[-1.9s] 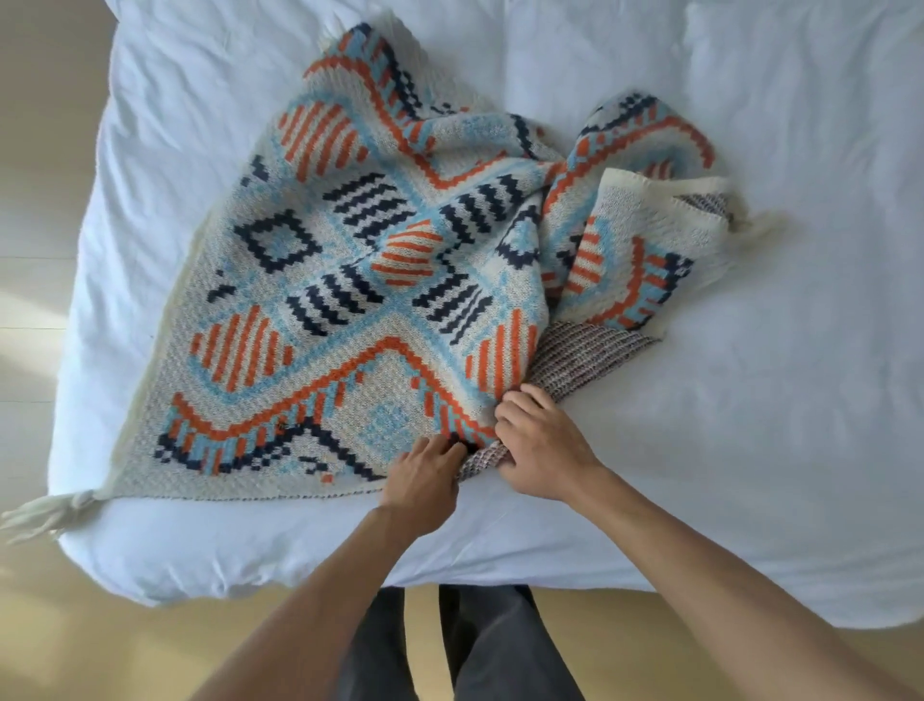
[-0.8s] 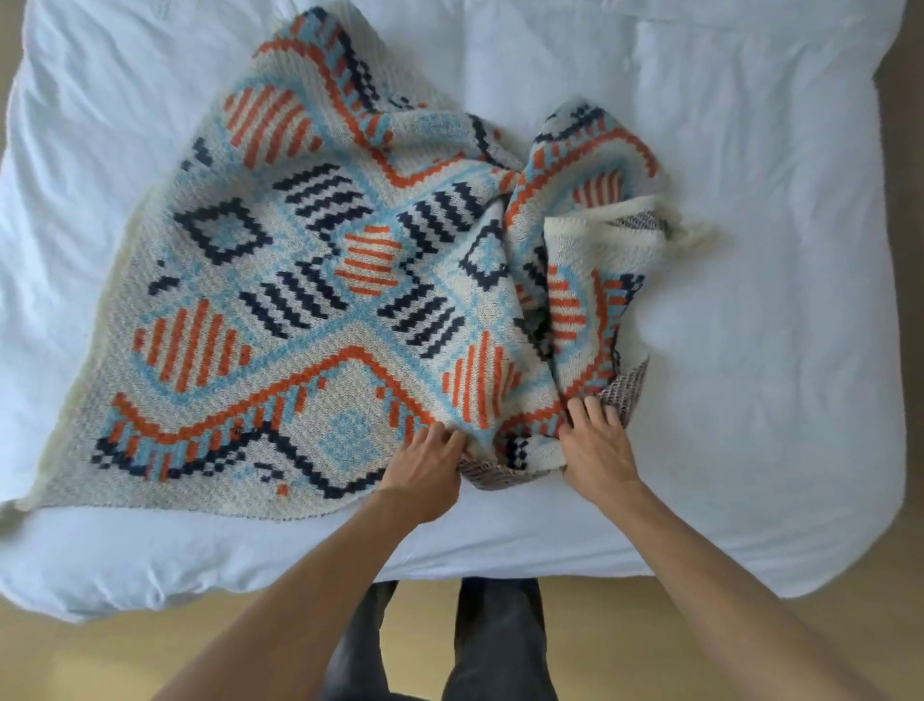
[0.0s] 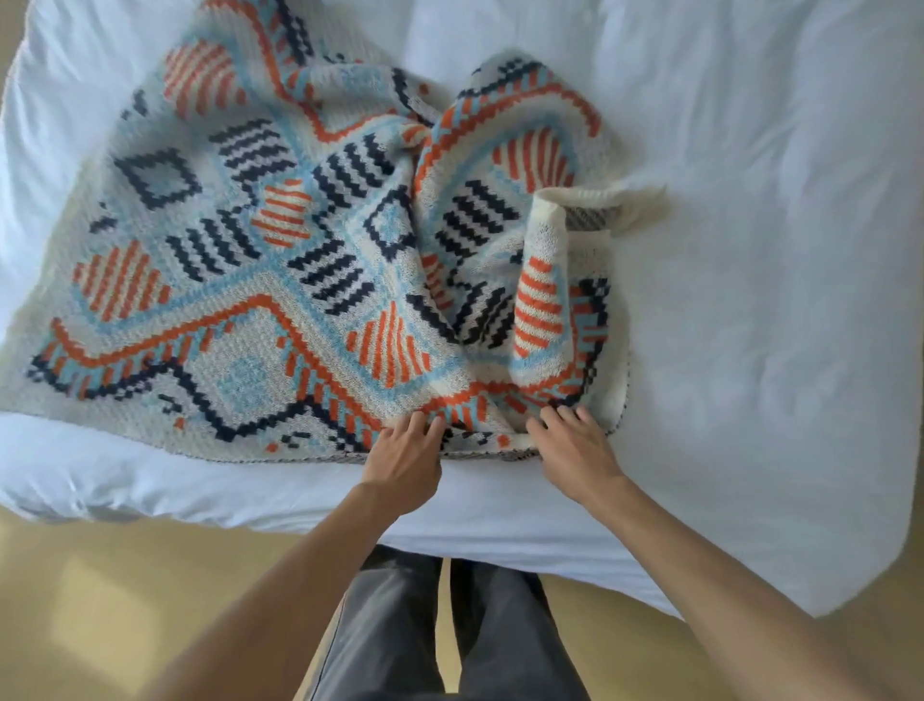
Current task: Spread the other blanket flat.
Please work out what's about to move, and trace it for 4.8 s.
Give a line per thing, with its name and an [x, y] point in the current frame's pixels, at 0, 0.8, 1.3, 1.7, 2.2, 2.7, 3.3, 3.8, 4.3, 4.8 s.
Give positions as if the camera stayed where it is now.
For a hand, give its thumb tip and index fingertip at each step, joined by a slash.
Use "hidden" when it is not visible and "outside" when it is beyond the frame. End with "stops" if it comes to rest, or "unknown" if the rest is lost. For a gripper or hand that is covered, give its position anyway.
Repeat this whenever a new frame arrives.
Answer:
patterned knit blanket with tassels: [346, 246] [398, 256] [426, 266] [440, 272] [460, 287] [480, 291] [571, 310] [603, 315] [634, 316] [504, 268]
left hand: [434, 447]/[439, 410] [512, 465]/[536, 440] [559, 461]/[579, 432] [585, 446]/[589, 418] [603, 435]/[614, 412] [650, 355]/[709, 335] [742, 298]/[744, 295] [773, 288]/[799, 282] [803, 302]/[836, 301] [664, 279]/[682, 271]
right hand: [557, 446]/[541, 430] [638, 506]/[646, 485] [674, 536]/[669, 504] [693, 509]/[685, 488] [713, 519]/[699, 492] [651, 447]/[684, 408] [807, 474]/[862, 470] [805, 472]/[809, 462] [825, 477]/[837, 479] [707, 367]/[705, 339]

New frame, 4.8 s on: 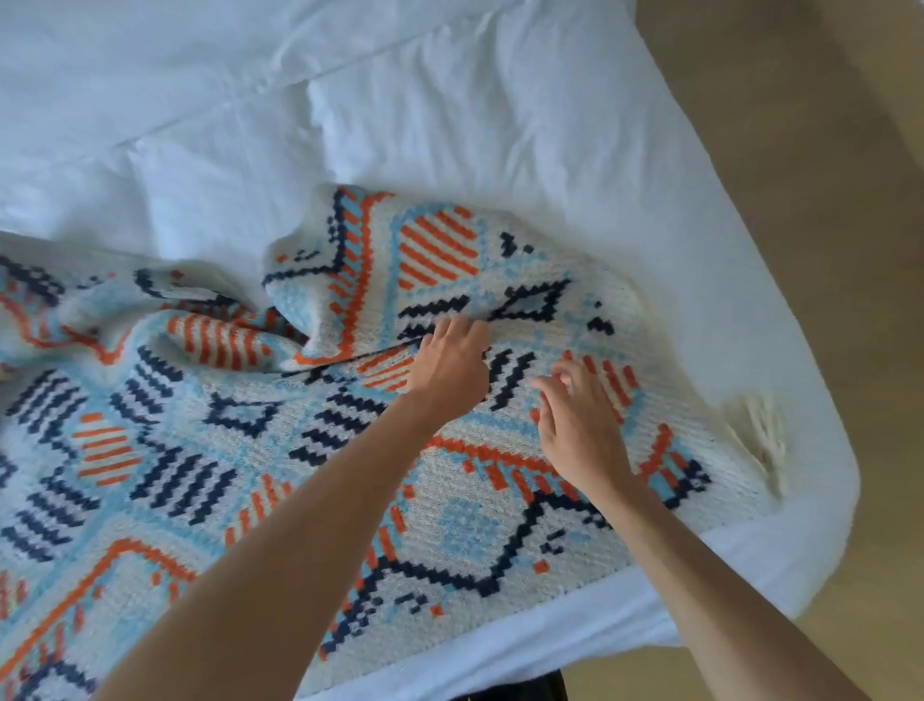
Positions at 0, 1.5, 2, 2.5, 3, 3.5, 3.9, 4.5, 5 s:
patterned knit blanket with tassels: [296, 426] [242, 410] [253, 422] [252, 422] [340, 323] [352, 321] [362, 294] [372, 286] [377, 292]
left hand: [465, 350]/[483, 330] [310, 314]/[289, 299] [308, 358]/[300, 323] [300, 337]/[287, 302] [335, 144]/[331, 107] [330, 168]/[324, 153] [333, 151]/[332, 88] [577, 192]/[539, 191] [585, 203]/[584, 207]
right hand: [552, 409]/[539, 382] [391, 277]/[386, 265] [389, 300]/[375, 293] [389, 281]/[356, 252] [524, 107]/[527, 53] [491, 138]/[486, 116] [475, 99]/[454, 24] [568, 256]/[581, 264] [611, 284]/[628, 285]

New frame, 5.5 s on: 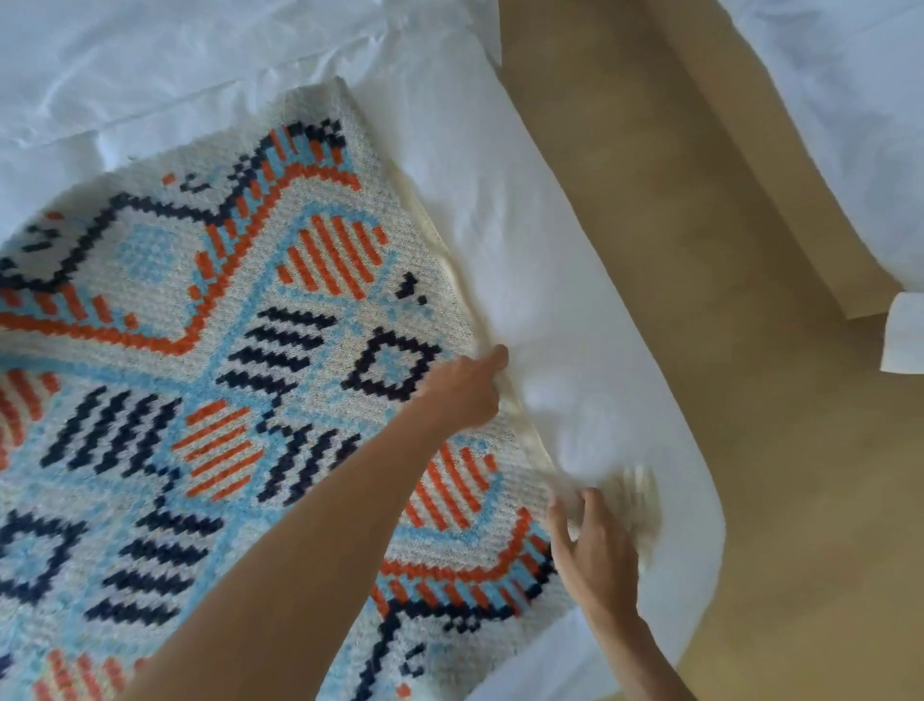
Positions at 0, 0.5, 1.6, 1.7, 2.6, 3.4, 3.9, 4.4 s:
patterned knit blanket with tassels: [231, 434] [223, 451] [28, 567] [28, 567] outside outside outside outside
left hand: [488, 380]/[502, 361] [491, 419]/[517, 373] outside outside outside outside outside outside
right hand: [552, 504]/[570, 505] [593, 542]/[612, 541] outside outside outside outside outside outside

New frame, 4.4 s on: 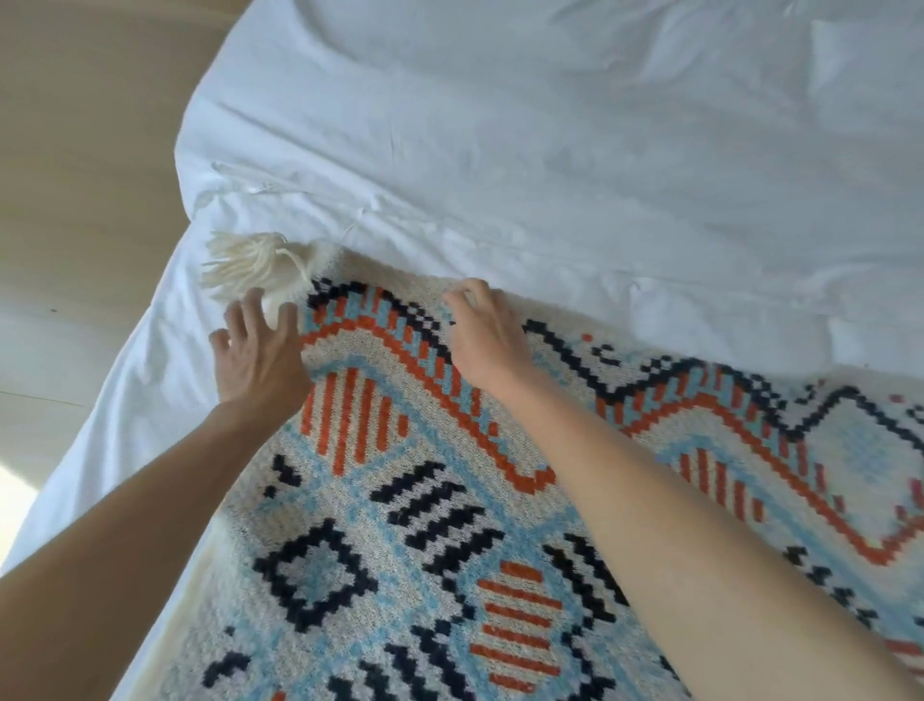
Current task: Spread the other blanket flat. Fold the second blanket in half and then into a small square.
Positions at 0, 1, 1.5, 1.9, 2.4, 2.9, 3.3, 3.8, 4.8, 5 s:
patterned knit blanket with tassels: [556, 528] [640, 569] [643, 600] [643, 600] [643, 600] [745, 647] outside outside [623, 693] [568, 681]
left hand: [282, 369]/[283, 316] [487, 347]/[508, 296] [633, 420]/[626, 374] [715, 640]/[710, 576] outside outside outside outside outside outside
right hand: [470, 328]/[447, 288] [686, 367]/[683, 332] [722, 457]/[733, 420] outside/[858, 686] outside outside outside outside outside outside

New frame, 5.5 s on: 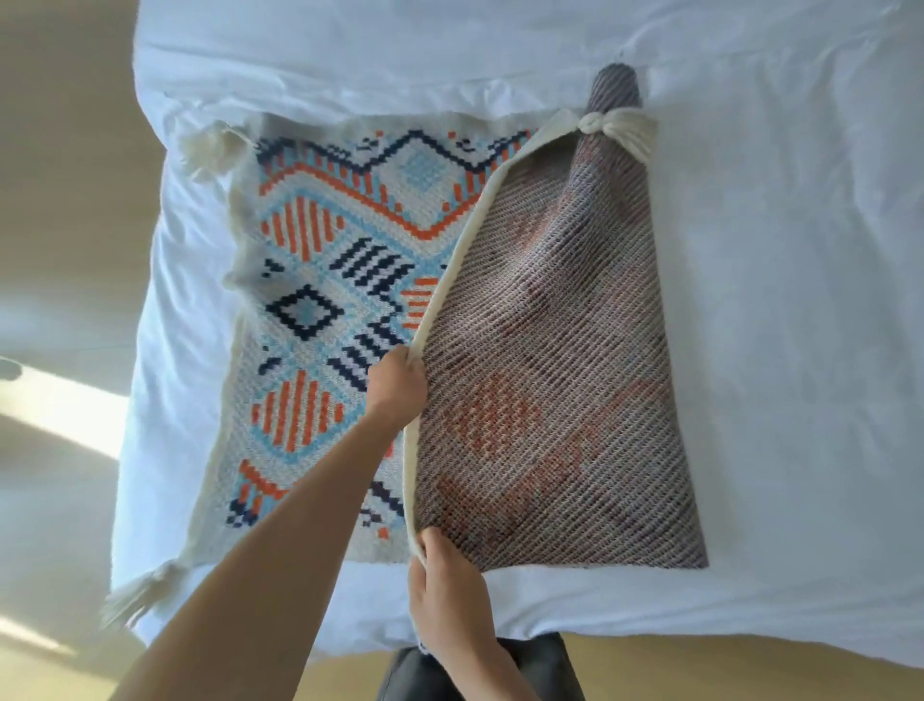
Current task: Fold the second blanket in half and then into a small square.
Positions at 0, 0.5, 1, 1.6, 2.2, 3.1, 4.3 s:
patterned knit blanket with tassels: [462, 347] [437, 350] [409, 342] [398, 341] stops
left hand: [409, 356]/[413, 376] [301, 361]/[302, 375] [241, 368]/[247, 380] [209, 496]/[199, 508] [142, 579]/[146, 562] outside outside
right hand: [411, 548]/[412, 545] [268, 543]/[274, 540] [191, 531]/[193, 530] [227, 535]/[236, 510] [225, 565]/[229, 548] outside [11, 273]/[32, 281]

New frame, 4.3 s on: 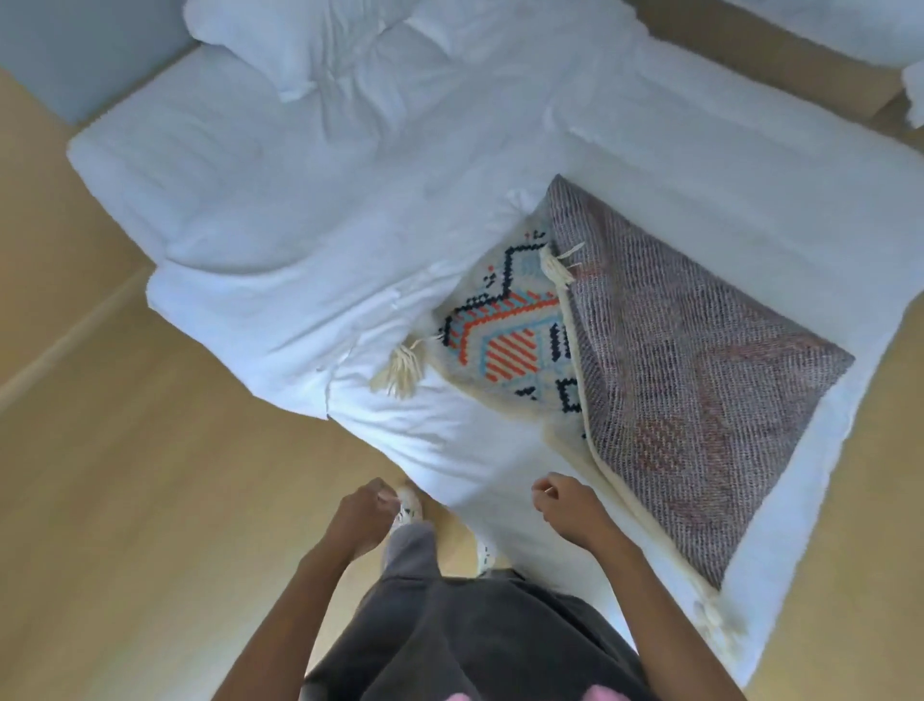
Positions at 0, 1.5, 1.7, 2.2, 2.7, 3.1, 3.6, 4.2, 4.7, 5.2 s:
patterned knit blanket with tassels: [635, 369] [635, 369] [635, 369] [627, 358] [626, 360] [624, 360] [623, 353] [624, 346] [622, 348] [609, 346]
left hand: [389, 502]/[396, 504] [426, 320]/[431, 309] [494, 305]/[499, 290] [549, 276]/[575, 254] [527, 267]/[539, 257] [502, 288]/[499, 279] [487, 294]/[494, 287] [414, 331]/[432, 325] [414, 341]/[429, 333] [420, 355]/[439, 349]
right hand: [535, 488]/[530, 490] [529, 415]/[531, 401] [558, 389]/[564, 373] [577, 368]/[583, 354] [578, 367]/[583, 357] [555, 378]/[562, 369] [548, 372]/[547, 364] [525, 389]/[523, 386] [522, 416]/[523, 404] [524, 428]/[527, 408]

